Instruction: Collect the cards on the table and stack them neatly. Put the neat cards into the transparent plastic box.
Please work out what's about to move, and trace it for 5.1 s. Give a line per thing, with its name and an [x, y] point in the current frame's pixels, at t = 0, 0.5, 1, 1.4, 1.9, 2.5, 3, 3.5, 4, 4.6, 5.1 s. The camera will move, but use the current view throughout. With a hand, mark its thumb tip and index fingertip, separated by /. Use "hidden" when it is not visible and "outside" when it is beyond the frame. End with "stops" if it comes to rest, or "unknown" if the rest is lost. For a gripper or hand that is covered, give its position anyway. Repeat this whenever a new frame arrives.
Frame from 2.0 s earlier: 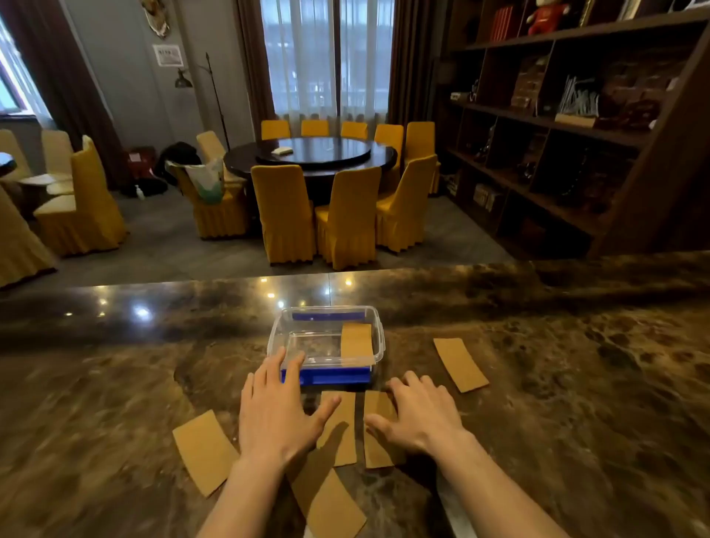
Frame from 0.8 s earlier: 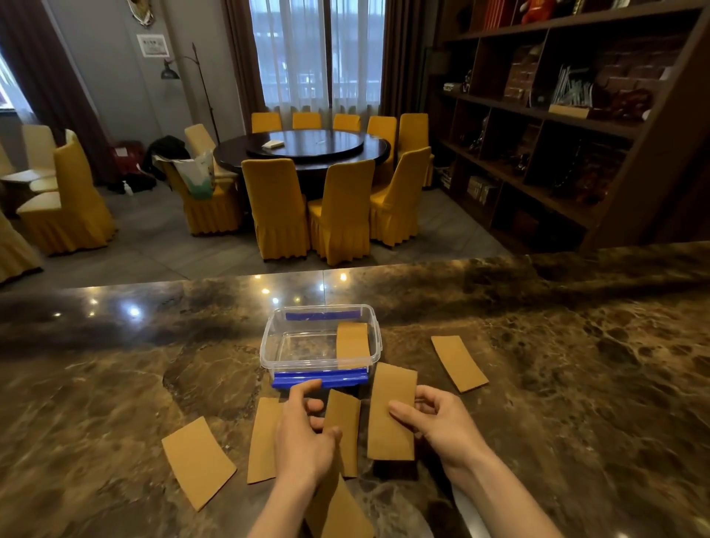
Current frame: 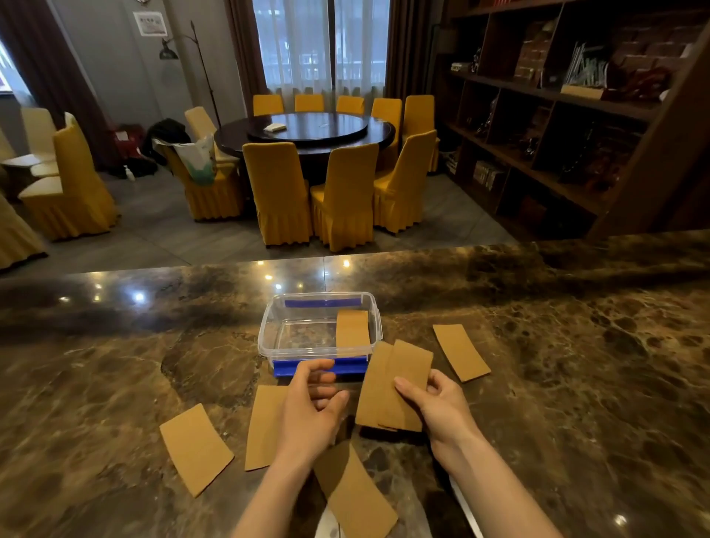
brown cardboard card: [407, 385] [396, 390] [392, 365] [349, 385] [359, 396] [343, 397] [355, 395] [337, 389] [402, 383] [463, 331] [461, 338]
brown cardboard card: [375, 388] [369, 402] hidden hidden hidden hidden hidden hidden hidden hidden hidden
brown cardboard card: [355, 493] [353, 491] [312, 396] hidden hidden hidden hidden hidden hidden hidden hidden
brown cardboard card: [266, 427] [266, 427] [266, 427] [266, 427] [273, 402] [293, 404] hidden hidden hidden hidden hidden
brown cardboard card: [196, 448] [196, 448] [196, 448] [196, 448] [196, 448] [196, 448] [222, 429] [298, 401] hidden hidden hidden
left hand: [347, 394]/[336, 366] [343, 503]/[355, 434] [298, 379]/[301, 349] [317, 365]/[321, 341] [295, 416]/[268, 377] [292, 384]/[290, 365] [237, 411]/[194, 380] [290, 376]/[282, 347] [396, 394]/[378, 354] [476, 339]/[444, 323] [464, 345]/[434, 330]
right hand: [392, 379]/[403, 368] [383, 384]/[384, 373] [385, 356]/[386, 343] [341, 375]/[344, 353] [354, 392]/[348, 377] [338, 394]/[334, 377] [351, 392]/[346, 375] [334, 384]/[330, 365] [407, 389]/[399, 364] [475, 336]/[473, 318] [471, 347]/[479, 326]

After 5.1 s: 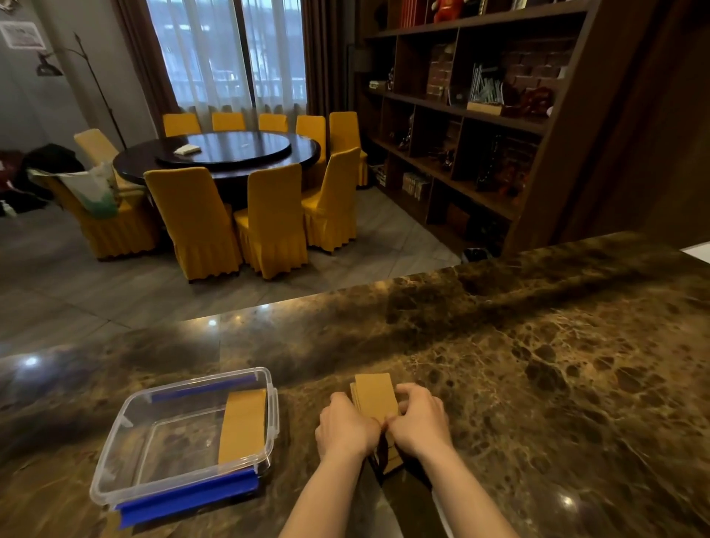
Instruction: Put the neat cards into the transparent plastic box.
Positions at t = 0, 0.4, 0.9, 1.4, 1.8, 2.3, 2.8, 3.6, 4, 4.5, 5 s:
brown cardboard card: [377, 408] [381, 418] [350, 463] [341, 475] [345, 477] [353, 480] [337, 496] [324, 508] [326, 516] [328, 518] [337, 517]
left hand: [380, 419]/[348, 399] [380, 444]/[363, 397] [341, 480]/[349, 429] [322, 433]/[339, 432] [329, 434]/[351, 448] [353, 515]/[344, 466] [323, 511]/[334, 459] [278, 474]/[296, 464] [273, 479]/[293, 465] [273, 483]/[291, 472] [328, 486]/[334, 464]
right hand: [389, 417]/[398, 385] [390, 419]/[388, 402] [381, 405]/[337, 419] [355, 425]/[336, 429] [361, 433]/[342, 434] [381, 433]/[349, 441] [348, 448]/[344, 458] [349, 449]/[354, 486] [351, 454]/[353, 490] [356, 453]/[354, 494] [360, 455]/[352, 487]

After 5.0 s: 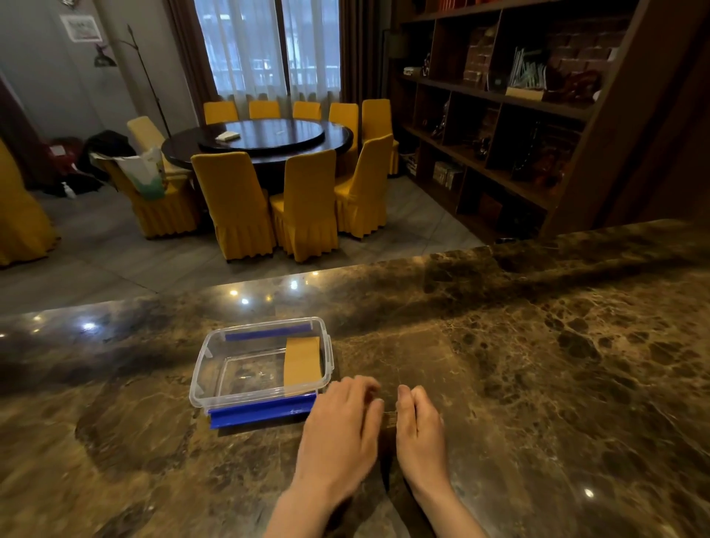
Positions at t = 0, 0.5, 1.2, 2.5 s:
brown cardboard card: [387, 433] [386, 426] [289, 335] [266, 358]
left hand: [384, 402]/[386, 389] [381, 431]/[384, 404] [293, 333]/[284, 321] [257, 363]/[245, 339]
right hand: [405, 390]/[398, 416] [403, 379]/[399, 411] [301, 341]/[308, 317] [276, 358]/[285, 330]

